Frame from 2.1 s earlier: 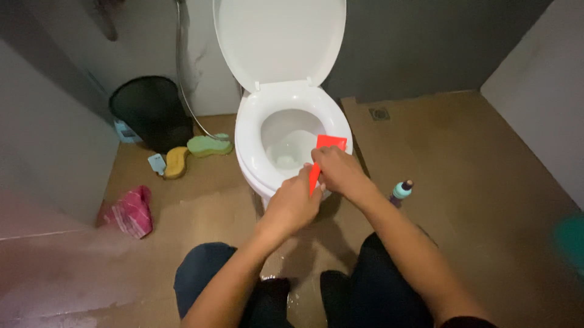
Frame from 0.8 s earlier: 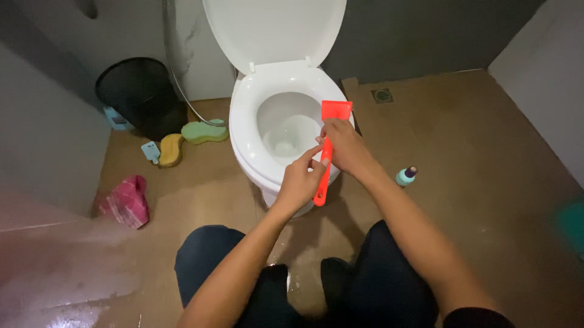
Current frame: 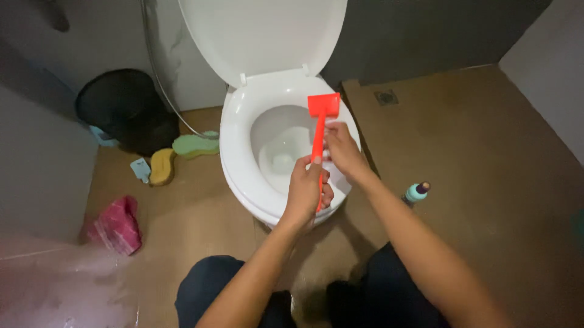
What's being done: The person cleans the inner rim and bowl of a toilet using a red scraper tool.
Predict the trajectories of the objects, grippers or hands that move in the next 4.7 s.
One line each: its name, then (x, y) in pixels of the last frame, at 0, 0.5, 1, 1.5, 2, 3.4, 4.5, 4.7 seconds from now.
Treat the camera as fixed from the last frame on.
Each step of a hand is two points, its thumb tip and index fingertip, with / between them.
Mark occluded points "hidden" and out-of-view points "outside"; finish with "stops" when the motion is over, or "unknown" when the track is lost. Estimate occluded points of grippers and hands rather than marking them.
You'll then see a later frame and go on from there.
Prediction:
red long-handled scraper brush: (318, 141) (324, 117) (308, 119) (294, 127) (275, 141) (254, 162) (262, 173) (266, 174)
left hand: (318, 160)/(321, 158) (323, 135)/(329, 150) (309, 138)/(319, 146) (297, 146)/(309, 155) (280, 164)/(286, 160) (259, 182)/(269, 175) (270, 188)/(281, 187) (275, 187)/(283, 191)
right hand: (326, 135)/(326, 127) (320, 118)/(312, 121) (308, 119)/(301, 123) (294, 124)/(288, 131) (275, 138)/(267, 147) (255, 156)/(252, 167) (262, 160)/(261, 180) (266, 159)/(267, 179)

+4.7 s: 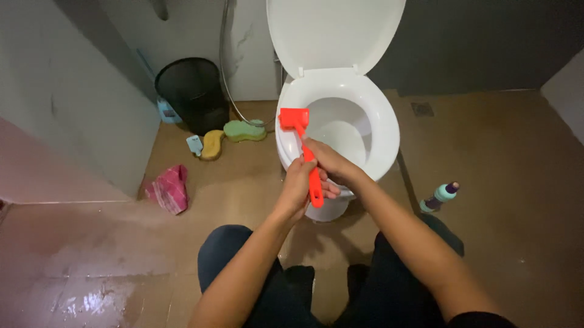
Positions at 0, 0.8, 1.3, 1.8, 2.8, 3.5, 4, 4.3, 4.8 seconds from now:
red long-handled scraper brush: (305, 149) (311, 161) (324, 169) (335, 174) (364, 200) (381, 211) (387, 204) (390, 195) (391, 182)
left hand: (312, 160)/(318, 165) (318, 169)/(328, 174) (333, 180)/(344, 181) (346, 186)/(357, 189) (389, 226)/(393, 215) (402, 235)/(410, 224) (398, 221)/(408, 223) (396, 209)/(404, 211) (396, 195)/(405, 198)
right hand: (306, 136)/(303, 156) (310, 148)/(309, 169) (323, 156)/(321, 177) (334, 163)/(329, 186) (360, 194)/(365, 209) (380, 206)/(384, 216) (383, 193)/(393, 215) (387, 183)/(393, 204) (389, 172)/(394, 194)

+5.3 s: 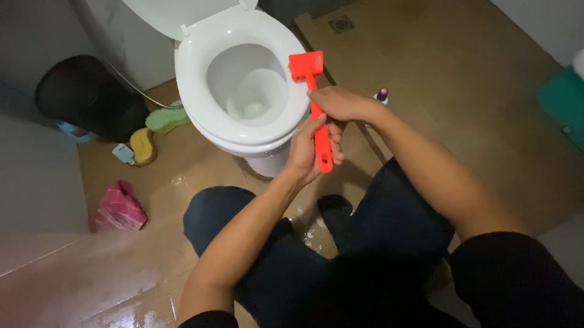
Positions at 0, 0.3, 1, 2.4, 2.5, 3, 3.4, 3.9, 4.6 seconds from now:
red long-handled scraper brush: (316, 102) (310, 102) (310, 118) (276, 63) (276, 63) (282, 79) (294, 96) (297, 103) (296, 96)
left hand: (320, 115)/(331, 122) (314, 116)/(324, 120) (317, 132)/(323, 132) (280, 75)/(294, 80) (279, 75)/(292, 80) (285, 89)/(298, 91) (301, 103)/(309, 104) (311, 115)/(317, 113) (307, 106)/(313, 106)
right hand: (312, 93)/(324, 114) (306, 91)/(317, 114) (307, 107)/(323, 124) (271, 57)/(287, 82) (270, 59)/(286, 83) (276, 70)/(293, 94) (286, 83)/(308, 106) (288, 86)/(313, 111) (288, 83)/(311, 106)

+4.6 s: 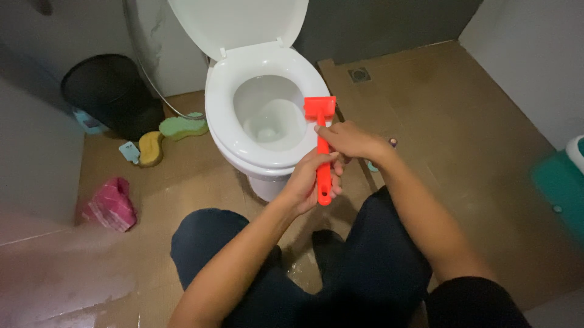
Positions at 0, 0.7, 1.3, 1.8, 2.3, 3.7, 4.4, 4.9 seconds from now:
red long-handled scraper brush: (323, 141) (317, 118) (315, 115) (320, 135) (324, 146) (318, 116) (319, 118) (318, 131)
left hand: (333, 153)/(337, 154) (322, 129)/(329, 134) (319, 125)/(327, 129) (324, 146)/(333, 140) (335, 162)/(340, 149) (321, 128)/(330, 130) (321, 133)/(329, 134) (320, 148)/(329, 139)
right hand: (318, 128)/(333, 152) (313, 108)/(321, 130) (311, 104)/(319, 130) (315, 116)/(330, 142) (318, 122)/(332, 147) (318, 103)/(321, 130) (318, 104)/(322, 131) (315, 113)/(325, 140)

